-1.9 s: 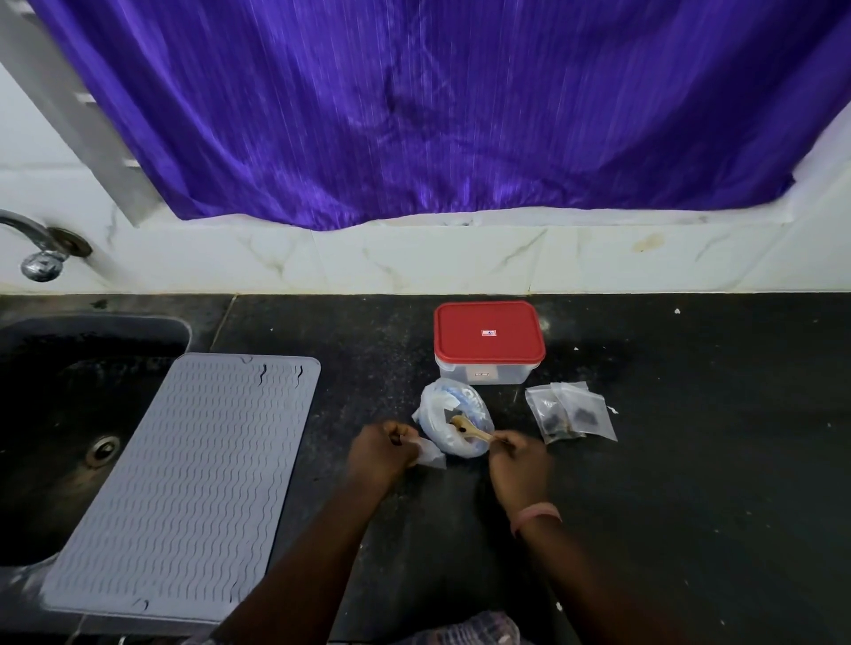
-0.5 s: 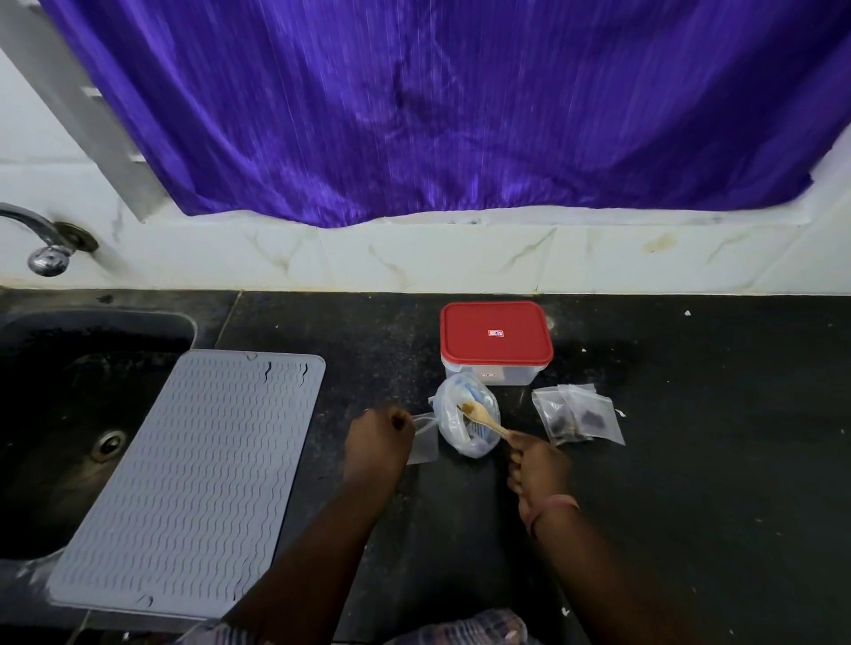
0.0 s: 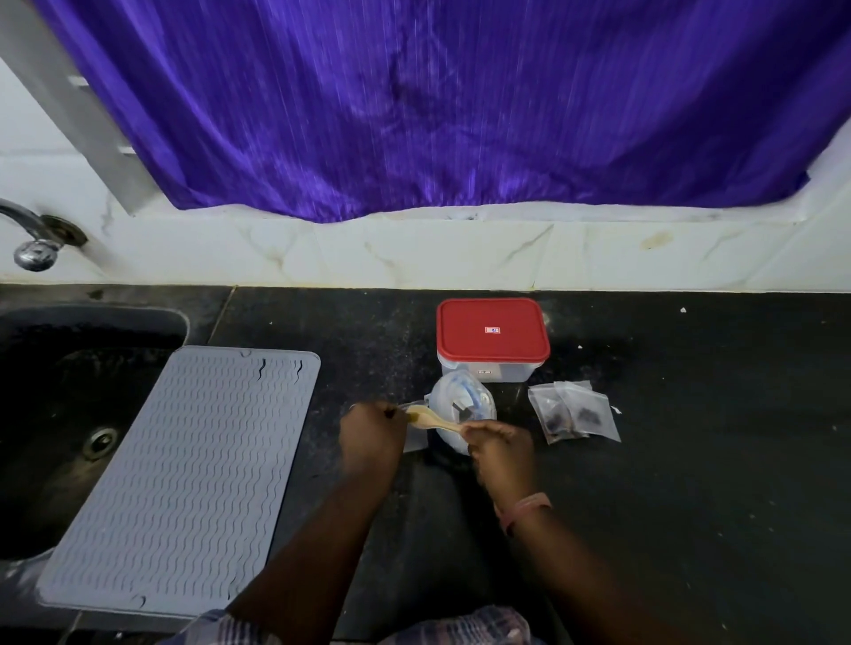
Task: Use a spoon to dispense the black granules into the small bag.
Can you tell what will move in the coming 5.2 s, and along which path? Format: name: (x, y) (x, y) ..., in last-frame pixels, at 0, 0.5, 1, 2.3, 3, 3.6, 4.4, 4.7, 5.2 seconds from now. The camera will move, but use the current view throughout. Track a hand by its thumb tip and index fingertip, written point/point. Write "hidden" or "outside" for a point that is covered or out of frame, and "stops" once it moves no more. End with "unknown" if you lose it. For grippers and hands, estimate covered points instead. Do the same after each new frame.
wooden spoon: (441, 423) (435, 417) (435, 416) (491, 408) (497, 405) (472, 402) (478, 400) (480, 400) (481, 407)
small clear zip bag: (414, 431) (421, 423) (409, 423) hidden hidden (443, 448) (449, 428) (443, 427) (449, 432)
large plastic bag with blue zipper: (461, 410) (461, 410) (461, 410) (476, 407) (469, 404) (451, 400) (484, 394) (474, 400) (474, 401)
left hand: (397, 410)/(400, 414) (428, 416)/(432, 418) (402, 410)/(401, 419) (450, 454)/(441, 449) (442, 429)/(434, 424) (441, 426)/(438, 433) (451, 398)/(450, 404) (440, 395)/(436, 404) (441, 408)/(438, 411)
right hand: (463, 429)/(455, 428) (454, 421)/(449, 433) (454, 432)/(441, 415) (501, 425)/(492, 414) (509, 413)/(500, 411) (482, 412)/(484, 417) (475, 423)/(469, 421) (493, 412)/(479, 404) (493, 414)/(488, 416)

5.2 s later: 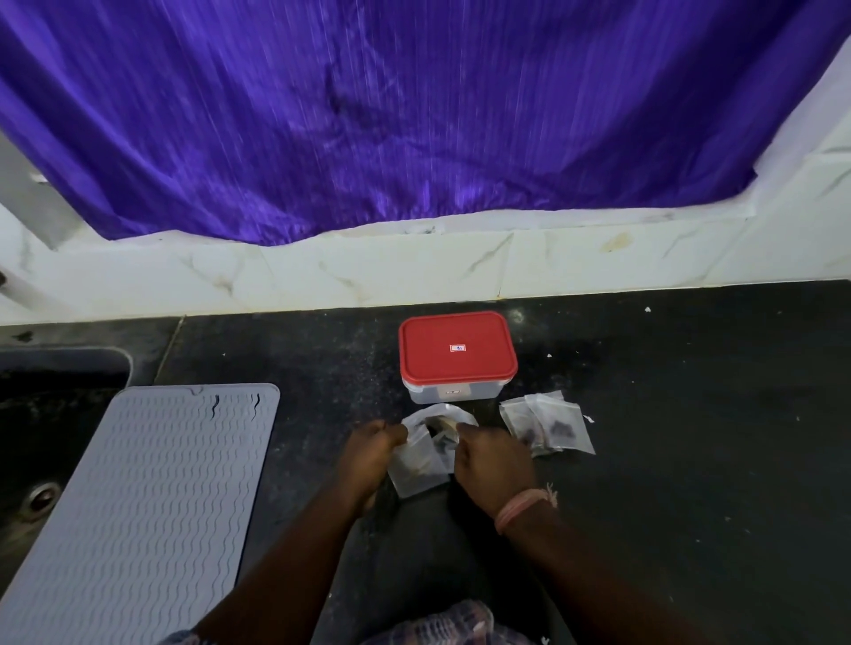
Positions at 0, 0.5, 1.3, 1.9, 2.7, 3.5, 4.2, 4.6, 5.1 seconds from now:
wooden spoon: (449, 434) (449, 442) (443, 443) (433, 446) (439, 448) (451, 441) (451, 452) (445, 464) (432, 464)
small clear zip bag: (416, 464) (427, 465) (404, 468) (399, 464) (405, 467) (385, 448) (374, 471) (388, 464) (394, 466)
large plastic bag with blue zipper: (439, 432) (439, 431) (429, 434) (428, 432) (434, 439) (419, 433) stops
left hand: (406, 439)/(404, 443) (405, 435)/(411, 442) (383, 452)/(395, 453) (380, 450)/(390, 451) (382, 438)/(394, 445) (375, 421)/(380, 431) (352, 447)/(364, 445) (371, 454)/(376, 464) (392, 463)/(393, 465)
right hand: (462, 440)/(457, 442) (460, 453)/(445, 444) (460, 453)/(451, 450) (449, 443)/(444, 446) (449, 441)/(441, 442) (471, 448)/(460, 452) (472, 461)/(459, 463) (472, 474)/(456, 472) (459, 470)/(445, 467)

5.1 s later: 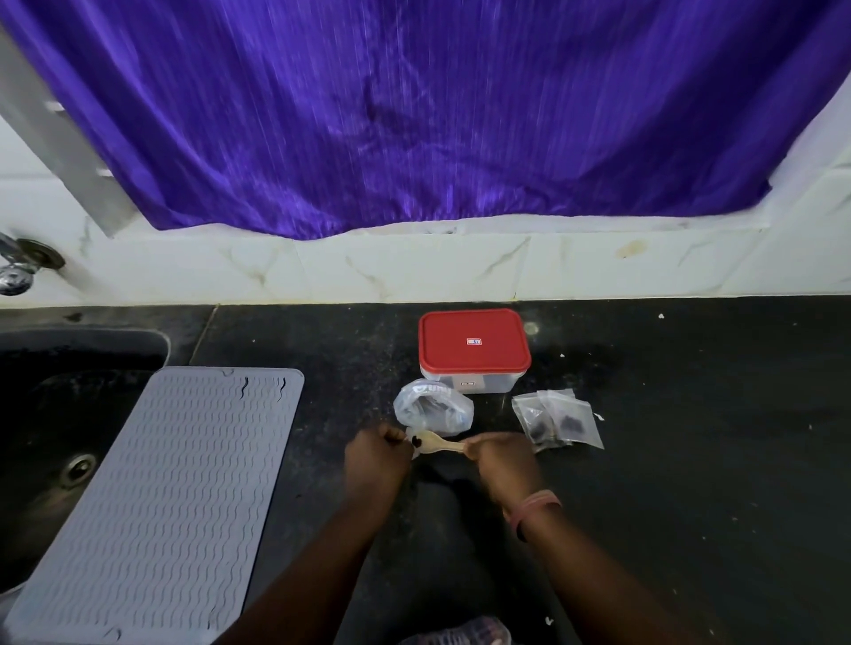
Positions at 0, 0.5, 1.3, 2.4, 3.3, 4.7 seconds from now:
wooden spoon: (447, 446) (414, 433) (430, 379) (495, 374) (462, 379) (509, 365)
large plastic bag with blue zipper: (433, 407) (433, 407) (417, 407) (445, 439) (447, 436) (473, 446)
left hand: (409, 443)/(410, 445) (398, 439)/(403, 444) (393, 447)/(403, 448) (417, 433)/(424, 428) (413, 413)/(416, 405) (479, 426)/(473, 399)
right hand: (472, 452)/(459, 449) (431, 461)/(419, 438) (441, 410)/(450, 398) (456, 425)/(489, 410) (473, 422)/(477, 407) (492, 420)/(500, 408)

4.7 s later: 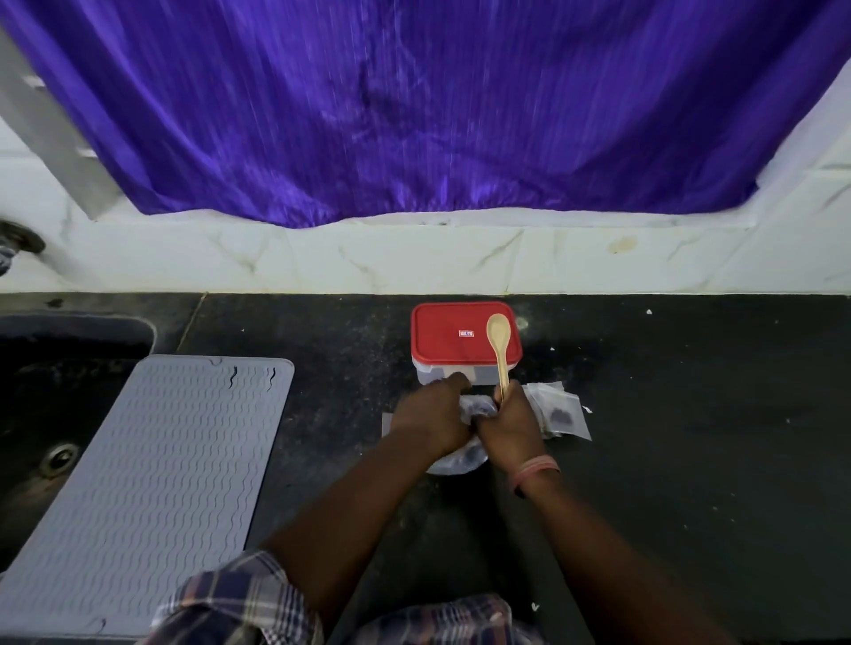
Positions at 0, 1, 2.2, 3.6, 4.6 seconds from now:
wooden spoon: (501, 356) (495, 353) (508, 408) (462, 426) (484, 441)
large plastic bag with blue zipper: (464, 436) (458, 435) (464, 423) (458, 422) (483, 433)
left hand: (470, 417)/(465, 390) (447, 416)/(445, 407) (441, 434)/(437, 427) (428, 429)/(433, 423) (449, 420)/(445, 419)
right hand: (483, 411)/(491, 399) (470, 402)/(497, 378) (448, 429)/(469, 439) (468, 428)/(463, 428) (510, 454)/(494, 449)

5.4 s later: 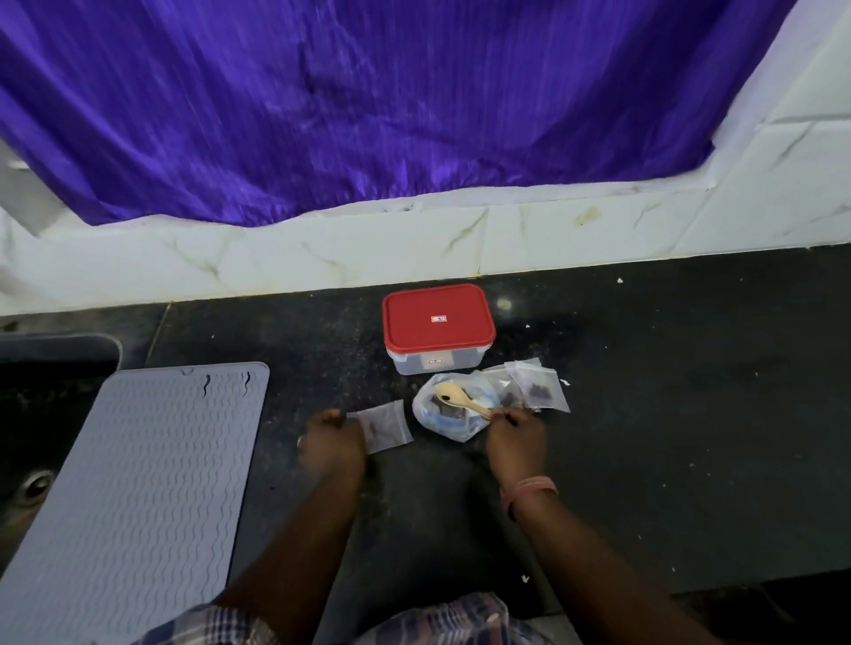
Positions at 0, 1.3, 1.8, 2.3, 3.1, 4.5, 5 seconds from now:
wooden spoon: (471, 406) (429, 414) (397, 424) (420, 426) (460, 423) (469, 425) (469, 425)
small clear zip bag: (379, 427) (385, 429) (386, 434) (392, 432) (378, 433) (445, 406) (530, 386)
left hand: (344, 423)/(342, 420) (415, 447)/(390, 402) (413, 447)/(387, 404) (422, 447)/(394, 402) (387, 443)/(383, 402) (437, 383)/(436, 384) (480, 382)/(457, 364)
right hand: (499, 417)/(485, 418) (462, 413)/(450, 420) (417, 455)/(412, 434) (441, 431)/(429, 419) (461, 427)/(458, 432) (463, 387)/(463, 388) (547, 372)/(539, 367)

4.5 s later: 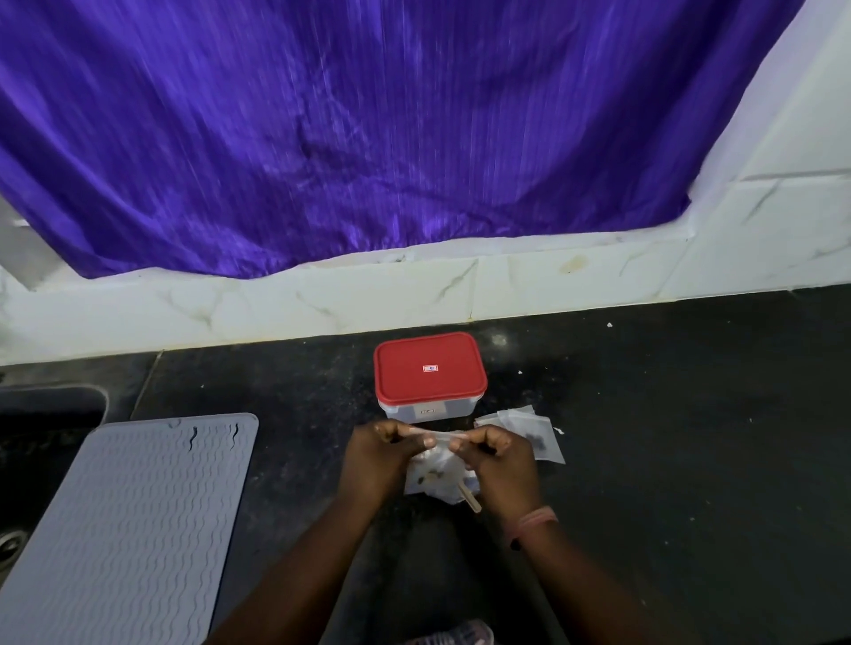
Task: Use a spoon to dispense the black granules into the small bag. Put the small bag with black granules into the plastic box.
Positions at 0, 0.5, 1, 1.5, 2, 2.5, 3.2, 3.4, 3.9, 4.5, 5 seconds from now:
wooden spoon: (463, 489) (463, 489) (463, 489) (444, 476) (481, 464) hidden hidden hidden hidden hidden hidden
small clear zip bag: (436, 464) (526, 437) (538, 432) (534, 449) stops
large plastic bag with blue zipper: (455, 484) (455, 484) (449, 454) (430, 460) (381, 460) (387, 460) (389, 470) (397, 459) (399, 461) (405, 460) (394, 467)
left hand: (428, 439)/(427, 440) (472, 437)/(449, 417) (452, 459)/(433, 435) (412, 455)/(411, 467) (362, 484)/(371, 479) (376, 471)/(379, 473) (336, 460)/(343, 435) (346, 465)/(351, 453) (361, 468)/(363, 467) (388, 483)/(380, 477) (345, 426)/(332, 430)
right hand: (455, 443)/(455, 444) (540, 423)/(532, 419) (497, 439)/(504, 455) (457, 486)/(455, 492) (472, 478)/(480, 486) (416, 414)/(420, 435) (420, 475)/(432, 472) (438, 461)/(444, 462) (435, 469)/(426, 456) (446, 457)/(453, 461) (456, 471)/(421, 457)

